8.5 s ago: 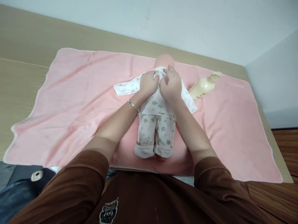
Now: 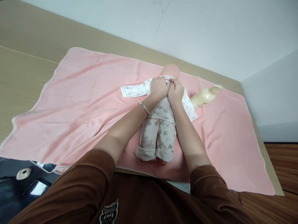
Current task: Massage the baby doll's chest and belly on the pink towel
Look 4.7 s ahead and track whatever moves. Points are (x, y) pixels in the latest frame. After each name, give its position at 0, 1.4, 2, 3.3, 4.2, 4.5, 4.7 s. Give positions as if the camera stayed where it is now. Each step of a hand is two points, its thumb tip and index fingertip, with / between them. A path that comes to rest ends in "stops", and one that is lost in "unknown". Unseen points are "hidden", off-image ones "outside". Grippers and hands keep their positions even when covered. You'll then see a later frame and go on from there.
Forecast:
left hand: (166, 82)/(164, 82) (159, 82)/(164, 82) (159, 83)/(164, 82) (164, 83)/(161, 81) (168, 89)/(166, 89) (164, 86)/(166, 89) (160, 83)/(163, 85)
right hand: (172, 84)/(167, 80) (167, 87)/(168, 80) (167, 87)/(174, 81) (169, 90)/(170, 85) (173, 86)/(173, 86) (171, 87)/(175, 84) (167, 92)/(170, 83)

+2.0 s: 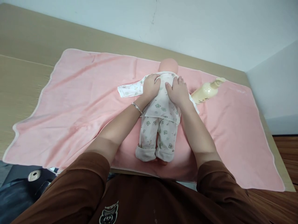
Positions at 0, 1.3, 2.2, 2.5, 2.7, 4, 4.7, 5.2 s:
left hand: (157, 80)/(162, 78) (162, 80)/(159, 77) (167, 86)/(165, 85) (162, 83)/(165, 86) (158, 80)/(162, 81) (162, 78)/(163, 78) (163, 79)/(163, 82) (166, 83)/(164, 79)
right hand: (166, 84)/(174, 77) (168, 87)/(169, 82) (172, 82)/(172, 82) (169, 84)/(174, 80) (166, 89)/(169, 80) (169, 83)/(173, 77) (168, 84)/(168, 84) (171, 82)/(171, 82)

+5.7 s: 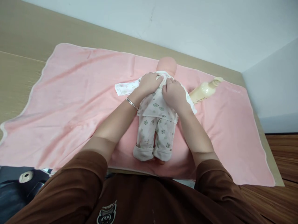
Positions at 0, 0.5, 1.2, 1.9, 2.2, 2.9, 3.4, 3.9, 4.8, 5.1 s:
left hand: (162, 76)/(160, 78) (163, 81)/(164, 85) (163, 83)/(162, 87) (161, 78)/(161, 80) (162, 78)/(160, 79) (162, 85)/(162, 86) (161, 77)/(159, 80) (164, 83)/(163, 81) (165, 83)/(167, 84) (161, 77)/(162, 79)
right hand: (166, 86)/(165, 82) (166, 84)/(168, 80) (169, 80)/(170, 80) (166, 82)/(168, 81) (166, 82)/(169, 80) (165, 81)/(170, 79) (165, 85)/(166, 85) (169, 79)/(170, 82) (167, 79)/(168, 76) (163, 84)/(165, 77)

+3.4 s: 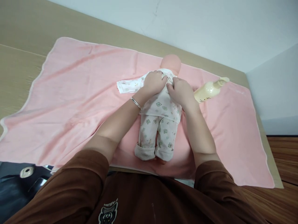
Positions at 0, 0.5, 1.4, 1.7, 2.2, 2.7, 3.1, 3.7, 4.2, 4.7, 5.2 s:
left hand: (164, 76)/(162, 78) (168, 81)/(166, 79) (168, 82)/(170, 83) (165, 76)/(165, 77) (165, 76)/(164, 74) stops
right hand: (168, 83)/(169, 84) (172, 78)/(173, 81) (170, 78)/(171, 75) (166, 83)/(168, 76) (168, 76)/(171, 72) (168, 77)/(171, 73) (169, 78)/(172, 73) (179, 73)/(177, 62) (172, 80)/(167, 70) (168, 85)/(164, 74) (169, 82)/(166, 67)

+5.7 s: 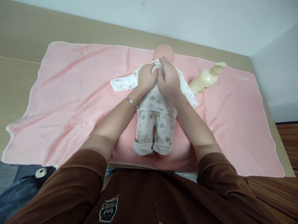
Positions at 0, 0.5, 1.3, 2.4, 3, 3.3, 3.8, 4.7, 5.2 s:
left hand: (158, 68)/(159, 66) (157, 69)/(158, 67) (193, 68)/(202, 65) (173, 48)/(181, 56) (113, 21)/outside (115, 15)/outside (165, 32)/(171, 41) (208, 62)/(199, 43) (159, 30)/(135, 2)
right hand: (161, 76)/(155, 60) (160, 79)/(156, 66) (258, 41)/(260, 16) (214, 60)/(208, 57) (216, 64)/(215, 52) (215, 56)/(213, 50) (174, 46)/(179, 23) (205, 10)/(191, 29) unknown

